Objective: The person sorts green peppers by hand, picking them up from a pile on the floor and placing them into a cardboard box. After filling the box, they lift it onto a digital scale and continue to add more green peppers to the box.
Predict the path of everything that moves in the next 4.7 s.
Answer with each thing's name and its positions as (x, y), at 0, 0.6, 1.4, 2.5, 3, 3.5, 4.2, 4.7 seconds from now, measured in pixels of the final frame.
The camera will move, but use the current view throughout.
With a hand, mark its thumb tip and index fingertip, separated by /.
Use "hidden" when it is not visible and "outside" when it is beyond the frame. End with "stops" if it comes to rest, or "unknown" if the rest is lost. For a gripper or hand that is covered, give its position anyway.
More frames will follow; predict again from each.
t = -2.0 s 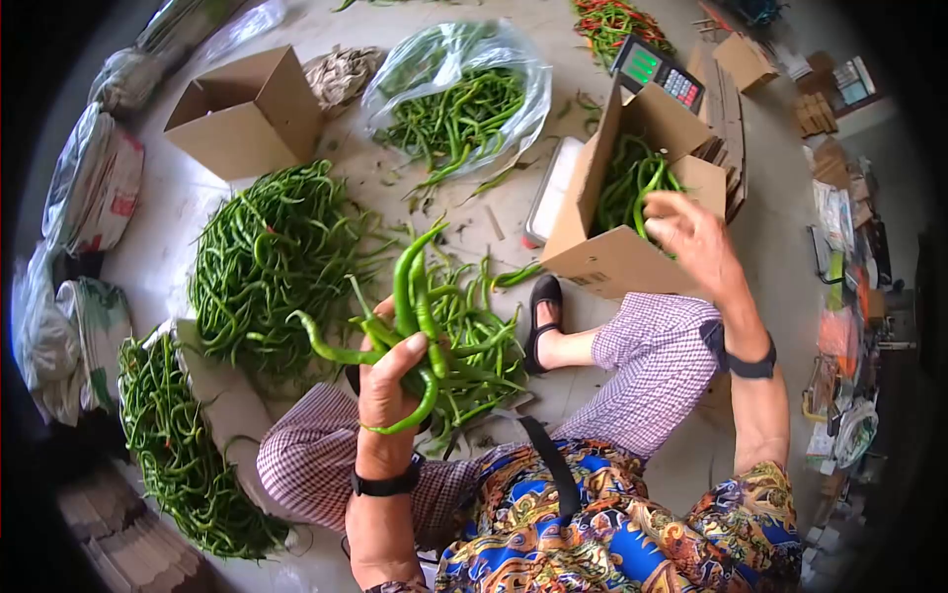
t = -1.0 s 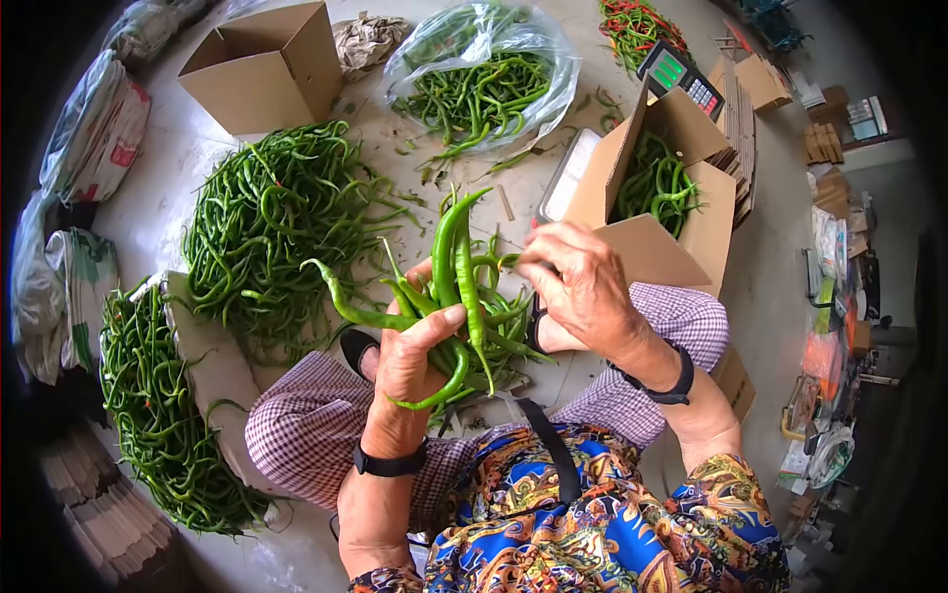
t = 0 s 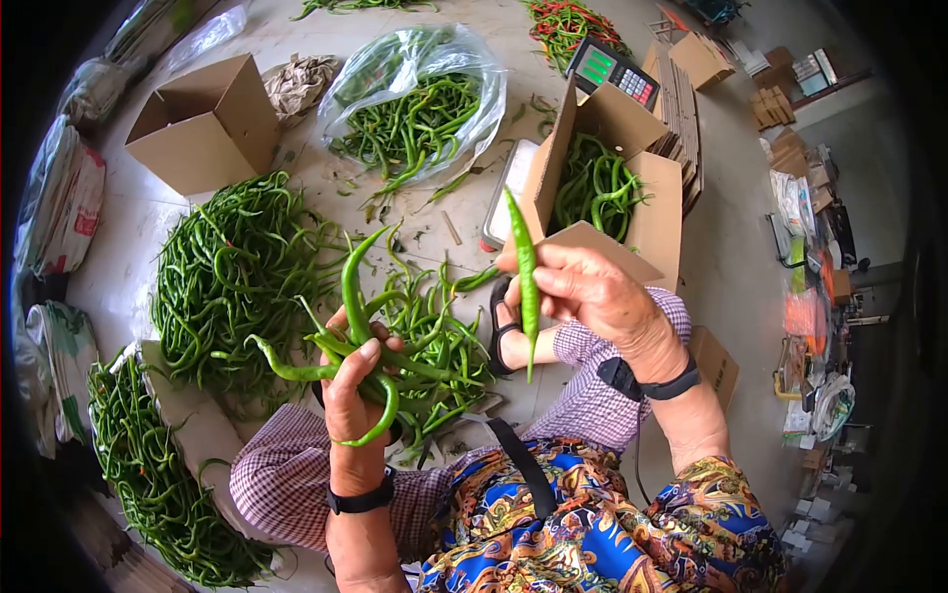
bunch of green peppers: (360, 353) (373, 357) (370, 364) (369, 359) (374, 361) (374, 367) stops
long curved green pepper: (351, 289) (371, 299) (557, 215) hidden hidden hidden hidden hidden
bent light green pepper: hidden hidden hidden (417, 366) (436, 282) (586, 202) hidden hidden
thin green pepper: hidden hidden (363, 295) (371, 303) (375, 307) (362, 310) (355, 315) (413, 342)
left hand: (369, 347)/(356, 303) (379, 349)/(374, 305) (371, 353)/(364, 308) (379, 352)/(378, 303) (382, 353)/(385, 306) (359, 353)/(371, 308) (356, 355)/(370, 307) (371, 346)/(383, 319)
right hand: (543, 269)/(508, 265) (467, 368)/(466, 336) (581, 264)/(554, 259) (459, 359)/(444, 336) (469, 323)/(457, 320) (590, 245)/(583, 245) (473, 401)/(466, 367) (457, 362)/(450, 362)

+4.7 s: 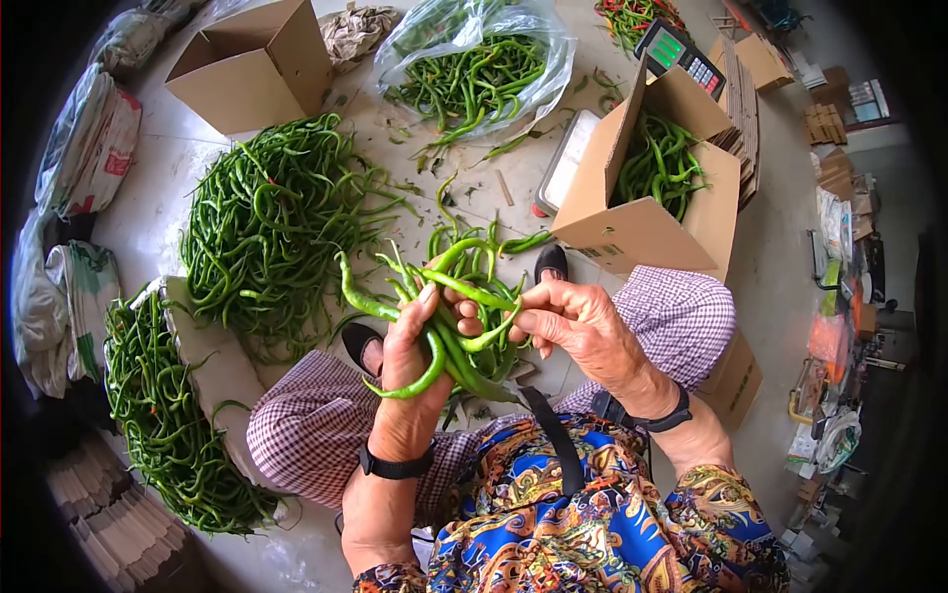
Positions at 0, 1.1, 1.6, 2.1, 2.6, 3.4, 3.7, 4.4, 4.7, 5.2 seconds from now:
thin green pepper: (474, 294) (700, 133) hidden hidden hidden hidden hidden hidden hidden hidden
hooked green pepper: hidden hidden (468, 353) (541, 262) (582, 258) hidden hidden hidden hidden hidden
curled green pepper: (449, 256) (445, 266) (442, 262) (457, 265) (443, 253) (446, 265) (443, 272) (633, 227) (765, 195) (705, 211)
left hand: (427, 293)/(442, 266) (429, 301)/(438, 253) (421, 306)/(442, 260) (455, 301)/(461, 267) (436, 298)/(438, 263) (450, 310)/(461, 273) (451, 306)/(457, 266) (422, 290)/(437, 256) (428, 292)/(450, 253) (435, 287)/(454, 247)
right hand: (520, 320)/(511, 319) (696, 210)/(679, 189) (494, 367)/(489, 341) (559, 272)/(537, 269) (603, 260)/(576, 248) (566, 303)/(552, 305) (484, 325)/(465, 324) (620, 268)/(626, 262) (748, 222)/(749, 226) (719, 211)/(711, 189)

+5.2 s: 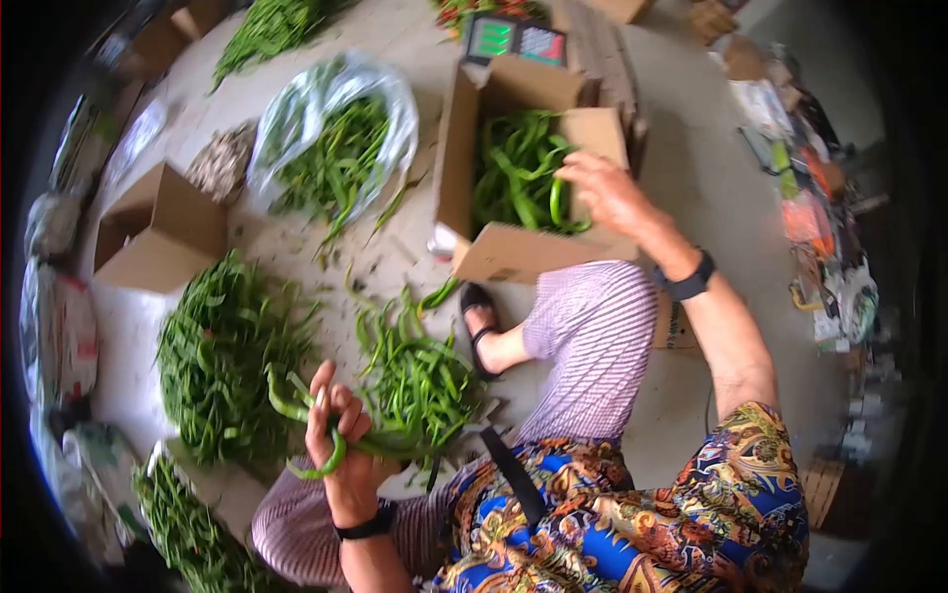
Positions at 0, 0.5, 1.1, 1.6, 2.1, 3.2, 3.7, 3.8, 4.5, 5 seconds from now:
bunch of green peppers: (326, 424) (324, 429) (332, 401) (331, 384) (339, 393) (307, 304) (514, 102) (539, 115) hidden hidden
curled green pepper: (558, 200) (502, 227) hidden hidden hidden hidden hidden hidden hidden hidden
long light green pepper: hidden (376, 455) (376, 350) (373, 361) (316, 394) hidden hidden hidden hidden hidden
slender dark green pepper: hidden (386, 444) (379, 339) (386, 345) (380, 356) hidden hidden hidden hidden hidden
left hand: (314, 405)/(326, 360) (299, 405)/(313, 358) (327, 399)/(322, 377) (335, 405)/(333, 377) (341, 407)/(336, 375) (316, 289)/(309, 274) (534, 80)/(525, 88) (516, 76)/(491, 81) (448, 127)/(448, 126) (435, 136)/(438, 134)
right hand: (583, 187)/(562, 170) (416, 482)/(387, 428) (416, 379)/(398, 380) (415, 416)/(406, 399) (405, 406)/(397, 392) (461, 404)/(433, 402) (580, 217)/(548, 226) (591, 192)/(562, 194) (603, 181)/(587, 180) (602, 182)/(589, 180)

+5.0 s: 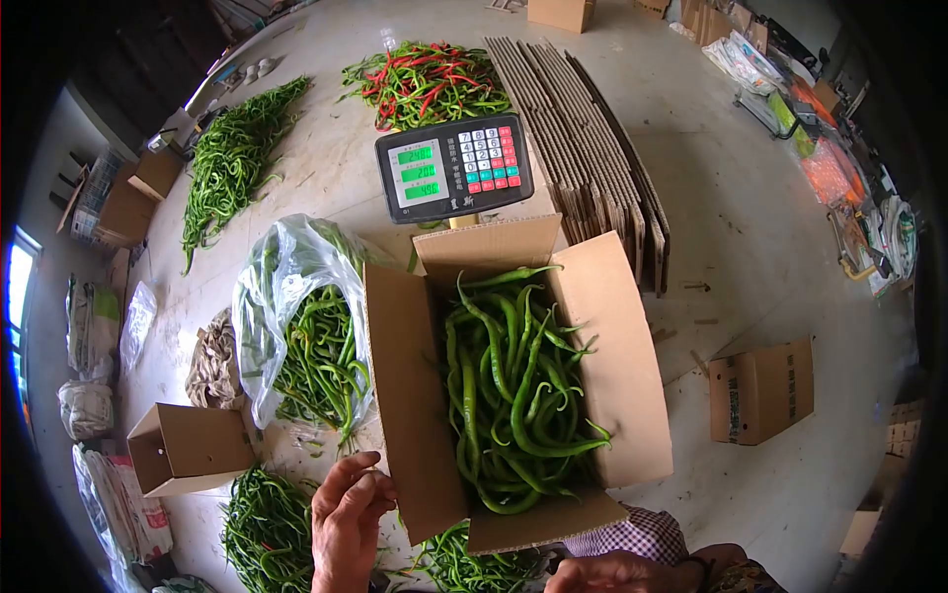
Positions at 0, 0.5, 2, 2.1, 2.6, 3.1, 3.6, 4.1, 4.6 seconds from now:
handful of green peppers: hidden hidden (338, 541) (336, 546) (325, 561) outside outside outside outside
left hand: (367, 479)/(372, 459) (250, 519)/(257, 494) (349, 551)/(340, 541) (351, 555)/(342, 545) (337, 574)/(318, 562) outside unknown
right hand: outside outside (462, 518)/(448, 506) (465, 505)/(450, 492) (463, 529)/(459, 522) (384, 578)/(377, 568) outside outside outside

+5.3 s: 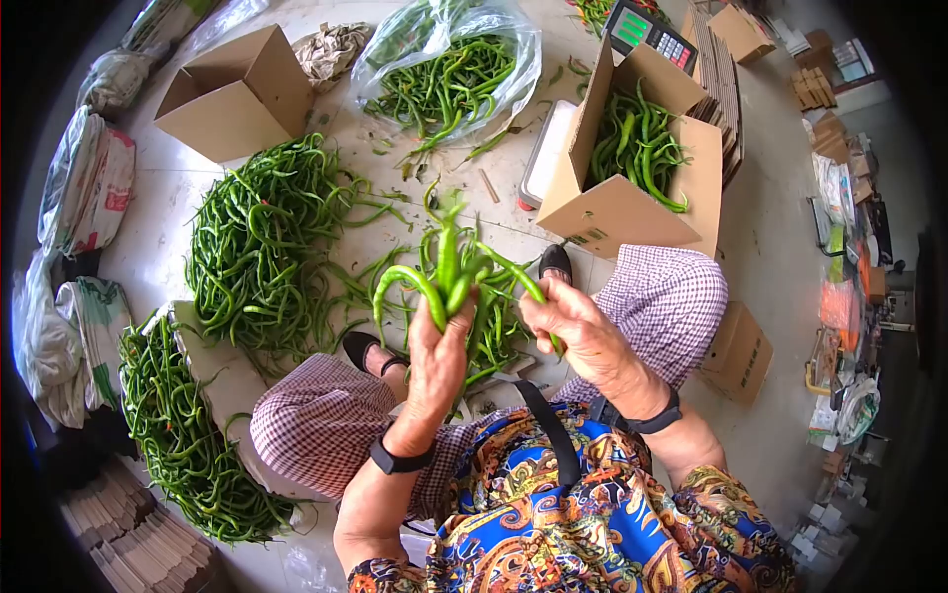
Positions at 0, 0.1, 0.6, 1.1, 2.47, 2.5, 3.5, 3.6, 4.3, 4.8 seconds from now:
handful of green peppers: (447, 285) (475, 293) (545, 274) (553, 280) (569, 267) (574, 266) (525, 285) (523, 283) (546, 289) (577, 285)
arched green pepper: hidden hidden hidden hidden (472, 269) (473, 268) (476, 339) (484, 334) (465, 248) (486, 294)
left hand: (468, 302)/(466, 285) (487, 316)/(480, 295) (532, 339)/(519, 298) (431, 293)/(430, 278) (436, 276)/(446, 264) (430, 274)/(439, 262) (481, 306)/(505, 303) (482, 304)/(506, 305) (427, 283)/(434, 271) (481, 326)/(478, 303)
right hand: (526, 305)/(520, 300) (512, 304)/(505, 292) (545, 270)/(530, 265) (558, 271)/(525, 258) (583, 233)/(567, 230) (588, 231)/(573, 227) (503, 282)/(494, 270) (501, 280)/(496, 275) (533, 274)/(533, 283) (565, 271)/(565, 277)

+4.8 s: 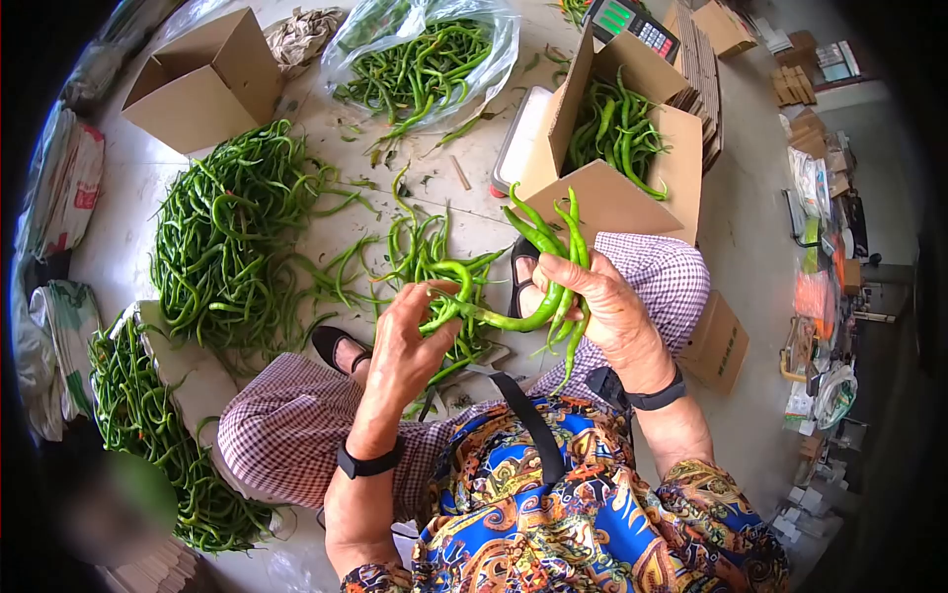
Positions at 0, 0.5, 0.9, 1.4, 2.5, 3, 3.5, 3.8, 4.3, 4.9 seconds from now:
handful of green peppers: (560, 274) (548, 268) (517, 277) (545, 250) (530, 256) (515, 262) (493, 262) (499, 272) (672, 191) (684, 153)
short curved green pepper: (530, 237) (517, 245) (475, 280) (410, 249) (461, 258) hidden hidden hidden hidden hidden
left hand: (456, 319)/(453, 294) (456, 300)/(463, 294) (511, 318)/(490, 270) (424, 284)/(429, 251) (456, 306)/(452, 285) (489, 313)/(484, 305) (499, 307)/(509, 294) (501, 309)/(516, 301) (480, 294)/(485, 288) (478, 266)/(477, 261)
right hand: (548, 259)/(546, 266) (525, 284)/(526, 271) (499, 280)/(481, 268) (531, 249)/(511, 244) (527, 236)/(499, 237) (523, 228)/(494, 229) (514, 255)/(483, 229) (498, 275)/(476, 248) (661, 204)/(641, 184) (684, 139)/(685, 141)

